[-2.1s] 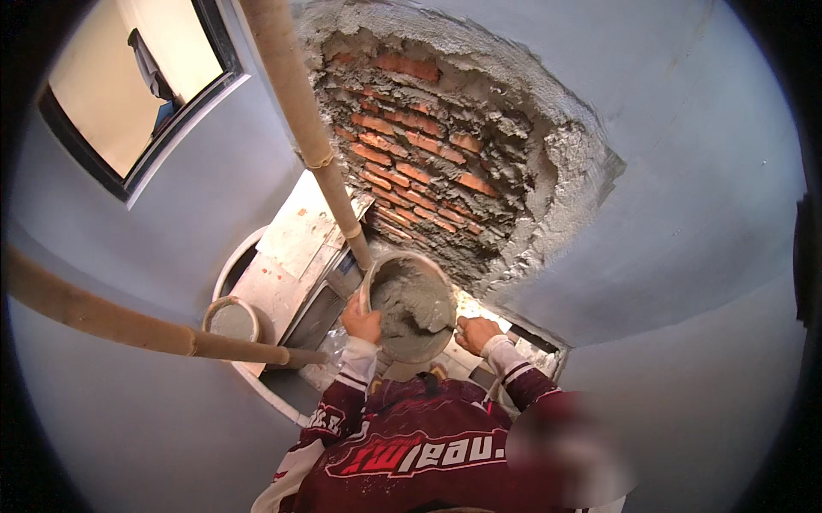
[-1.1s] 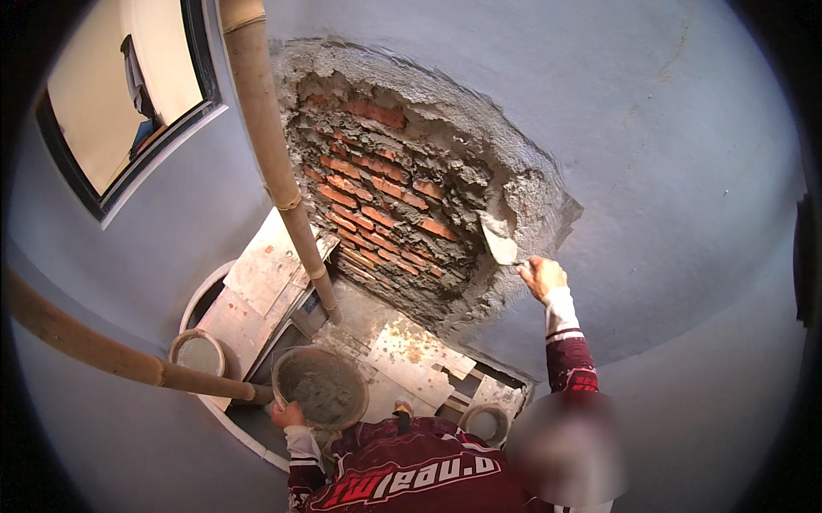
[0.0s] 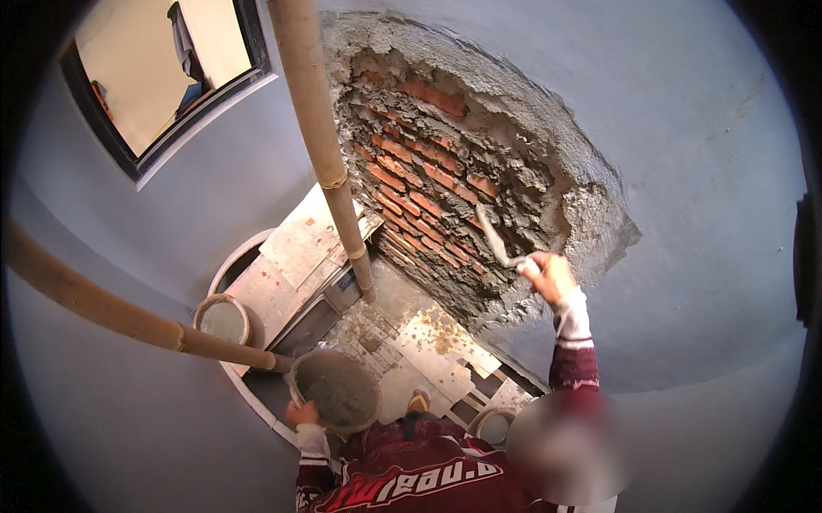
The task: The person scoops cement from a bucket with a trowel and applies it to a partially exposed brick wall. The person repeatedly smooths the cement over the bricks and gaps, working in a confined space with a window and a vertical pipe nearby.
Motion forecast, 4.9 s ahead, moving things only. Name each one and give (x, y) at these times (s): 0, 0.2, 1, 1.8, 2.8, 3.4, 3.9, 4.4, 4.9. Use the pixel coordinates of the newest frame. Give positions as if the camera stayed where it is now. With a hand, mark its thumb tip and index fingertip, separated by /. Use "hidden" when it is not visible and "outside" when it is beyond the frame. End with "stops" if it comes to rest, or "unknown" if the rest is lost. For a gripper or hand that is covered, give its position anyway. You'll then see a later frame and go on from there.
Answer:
orange cement bucket: (335, 390) (349, 374) (375, 316) (359, 317) (371, 330) (369, 328) (393, 341) (382, 371) (347, 377)
metal trowel: (498, 250) (433, 342) (382, 320) (353, 341) (378, 352) (389, 359) (412, 359) (448, 359) (508, 310)
left hand: (310, 401)/(305, 393) (323, 382)/(315, 368) (342, 319)/(341, 296) (327, 318)/(327, 293) (346, 340)/(346, 334) (346, 334)/(343, 333) (362, 336)/(360, 314) (353, 385)/(350, 375) (319, 394)/(312, 383)
right hand: (518, 272)/(522, 271) (452, 351)/(460, 344) (388, 337)/(393, 332) (375, 352)/(378, 347) (391, 363)/(397, 360) (396, 364)/(409, 361) (426, 375)/(436, 372) (473, 369)/(471, 369) (515, 324)/(524, 319)

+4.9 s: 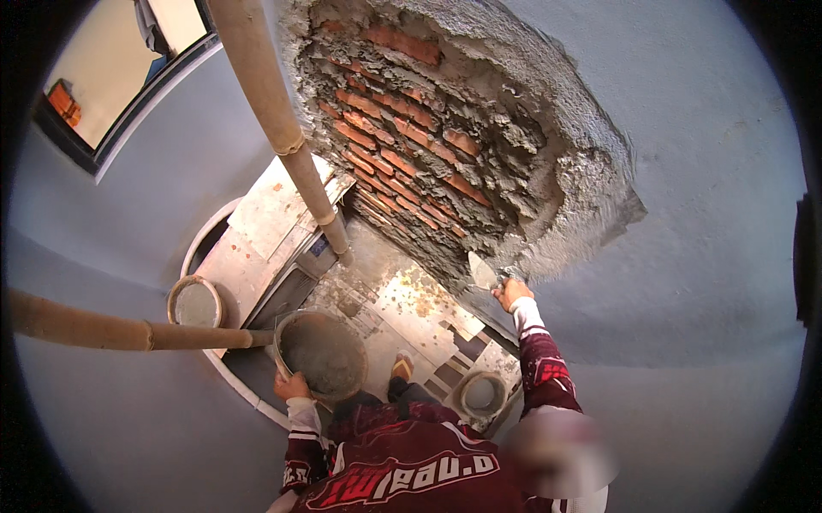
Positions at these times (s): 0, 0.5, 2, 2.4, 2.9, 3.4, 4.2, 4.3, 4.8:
orange cement bucket: (321, 355) (336, 359) (328, 298) (342, 317) (344, 365) (355, 353) (343, 299) (340, 298) (348, 307)
metal trowel: (487, 277) (511, 272) (339, 342) (365, 331) (394, 343) (411, 355) (350, 312) (379, 296) (360, 326)
left hand: (295, 376)/(287, 365) (311, 376)/(304, 363) (303, 326)/(305, 318) (308, 331)/(301, 309) (322, 381)/(319, 370) (331, 365)/(323, 347) (305, 311)/(303, 306) (308, 311)/(306, 308) (316, 316)/(310, 292)
right hand: (494, 292)/(504, 286) (512, 297)/(523, 294) (352, 342)/(358, 335) (384, 350)/(393, 345) (409, 355)/(415, 353) (431, 368)/(433, 361) (381, 335)/(382, 325) (394, 325)/(396, 317) (379, 347)/(389, 339)

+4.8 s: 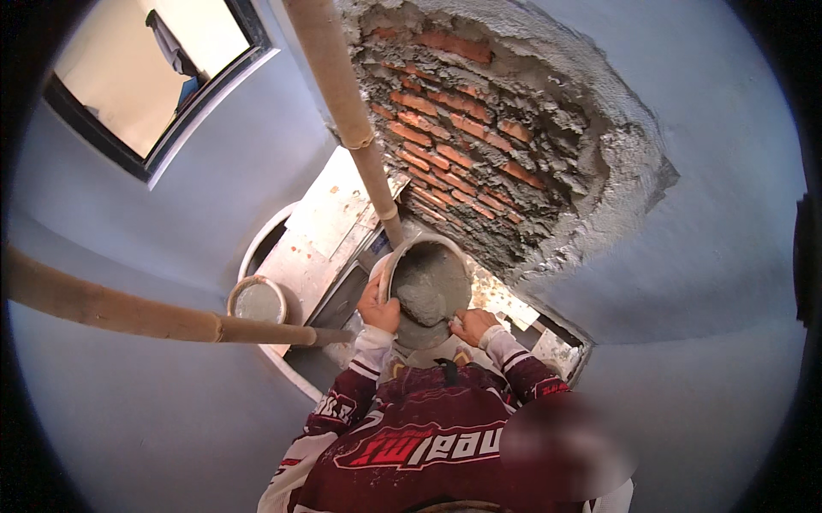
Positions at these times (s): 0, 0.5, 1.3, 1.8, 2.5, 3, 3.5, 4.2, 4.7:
orange cement bucket: (424, 287) (416, 324) (435, 303) (429, 271) (403, 276) (408, 275) (417, 285) (415, 304) (373, 334)
metal trowel: (432, 308) (442, 328) (450, 292) (453, 253) (429, 291) (413, 300) (421, 330) (455, 281) (541, 140)
left hand: (392, 297)/(386, 275) (384, 340)/(381, 330) (406, 316)/(398, 294) (393, 284)/(393, 264) (371, 298)/(370, 279) (379, 298)/(378, 291) (393, 307)/(393, 285) (384, 331)/(379, 323) (346, 356)/(341, 353)
right hand: (452, 326)/(460, 320) (473, 341)/(473, 332) (465, 310)/(467, 304) (450, 284)/(452, 278) (444, 309)/(446, 298) (435, 319)/(436, 308) (427, 332)/(434, 326) (484, 286)/(483, 272) (562, 167)/(567, 163)

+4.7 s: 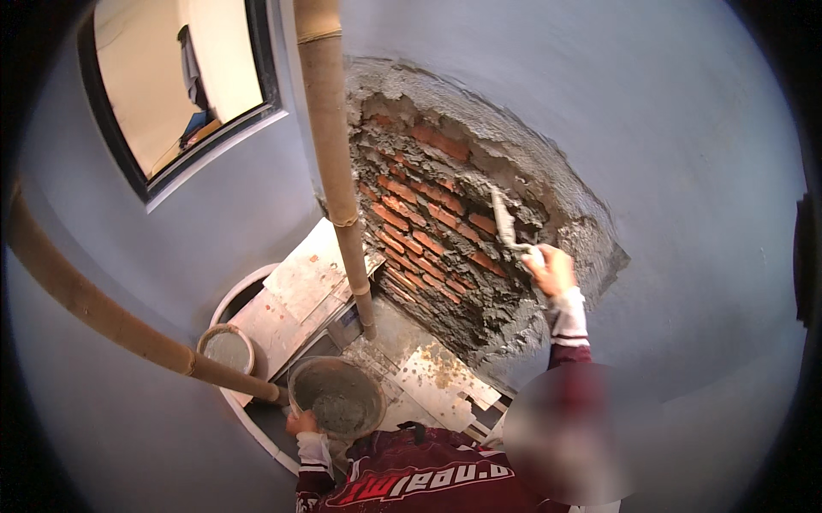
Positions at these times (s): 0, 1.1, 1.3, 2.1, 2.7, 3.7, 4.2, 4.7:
orange cement bucket: (337, 398) (337, 379) (346, 380) (380, 325) (376, 325) (377, 330) (373, 338) (390, 350)
metal trowel: (507, 233) (441, 251) (473, 194) (385, 330) (374, 362) (393, 356) (416, 339) (399, 367)
left hand: (308, 415)/(304, 411) (309, 394)/(306, 388) (318, 393)/(315, 385) (342, 332)/(341, 309) (354, 338)/(358, 328) (351, 349)/(347, 352) (349, 352)/(351, 345) (359, 355)/(356, 333)
right hand: (524, 258)/(530, 255) (478, 270)/(483, 252) (500, 216)/(501, 223) (398, 348)/(401, 344) (391, 365)/(391, 366) (396, 366)/(406, 363) (424, 357)/(430, 353) (411, 383)/(423, 380)

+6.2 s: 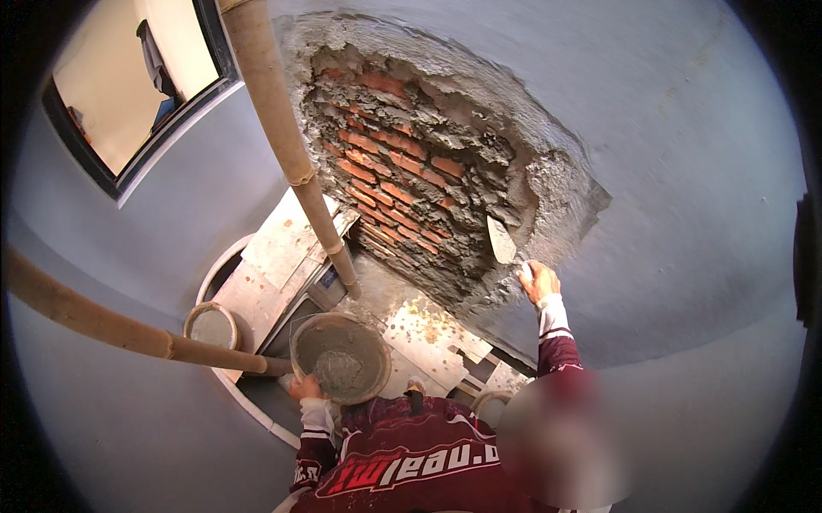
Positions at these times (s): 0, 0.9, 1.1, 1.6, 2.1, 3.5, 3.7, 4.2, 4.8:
orange cement bucket: (340, 358) (338, 367) (343, 364) (375, 316) (366, 293) (328, 291) (326, 293) (325, 298) (336, 304)
metal trowel: (506, 250) (467, 317) (518, 249) (397, 306) (371, 313) (344, 322) (373, 287) (334, 312) (335, 335)
left hand: (311, 377)/(307, 373) (312, 386)/(307, 382) (314, 384)/(310, 379) (341, 322)/(337, 300) (329, 295)/(329, 270) (301, 313)/(303, 287) (302, 313)/(304, 291) (293, 312)/(294, 290) (311, 312)/(312, 301)
right hand: (519, 274)/(527, 265) (499, 325)/(500, 316) (538, 270)/(539, 271) (414, 327)/(419, 317) (384, 330)/(388, 330) (350, 332)/(358, 320) (373, 315)/(381, 304) (354, 334)/(361, 324) (345, 346)/(353, 352)

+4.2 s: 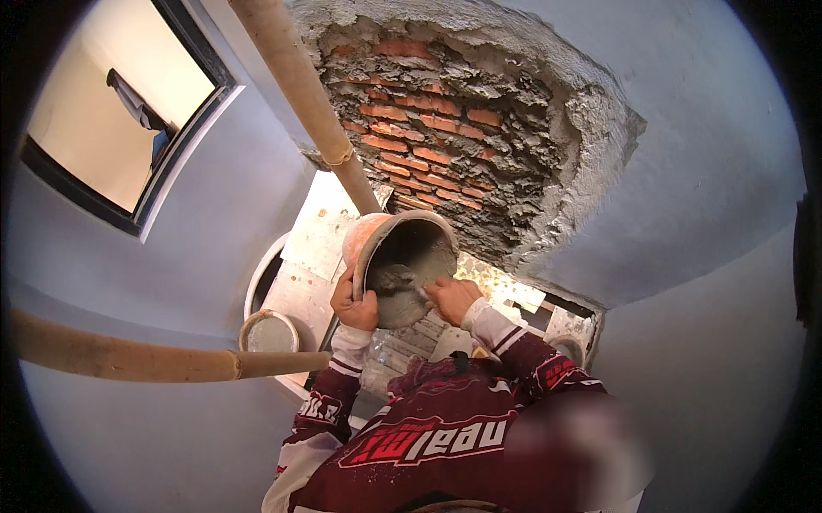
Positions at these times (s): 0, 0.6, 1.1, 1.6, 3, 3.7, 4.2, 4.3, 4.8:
orange cement bucket: (402, 267) (408, 273) (403, 331) (389, 360) (339, 314) (280, 242) (284, 235) stops
metal trowel: (406, 282) (409, 307) (464, 300) (558, 208) (534, 169) (540, 362) (528, 439) (533, 436) (539, 350)
left hand: (367, 291)/(364, 268) (380, 289)/(380, 277) (374, 354)/(370, 351) (365, 389)/(360, 389) (334, 337)/(333, 343) (282, 264)/(286, 272) (308, 267)/(321, 276) (342, 294)/(344, 300) (289, 324)/(279, 317)
right hand: (432, 300)/(435, 289) (422, 315)/(430, 320) (497, 309)/(494, 300) (583, 220)/(586, 219) (554, 195)/(558, 203) (550, 417)/(558, 410) (546, 445)/(545, 451) (541, 437)/(543, 444) (532, 362)/(542, 361)

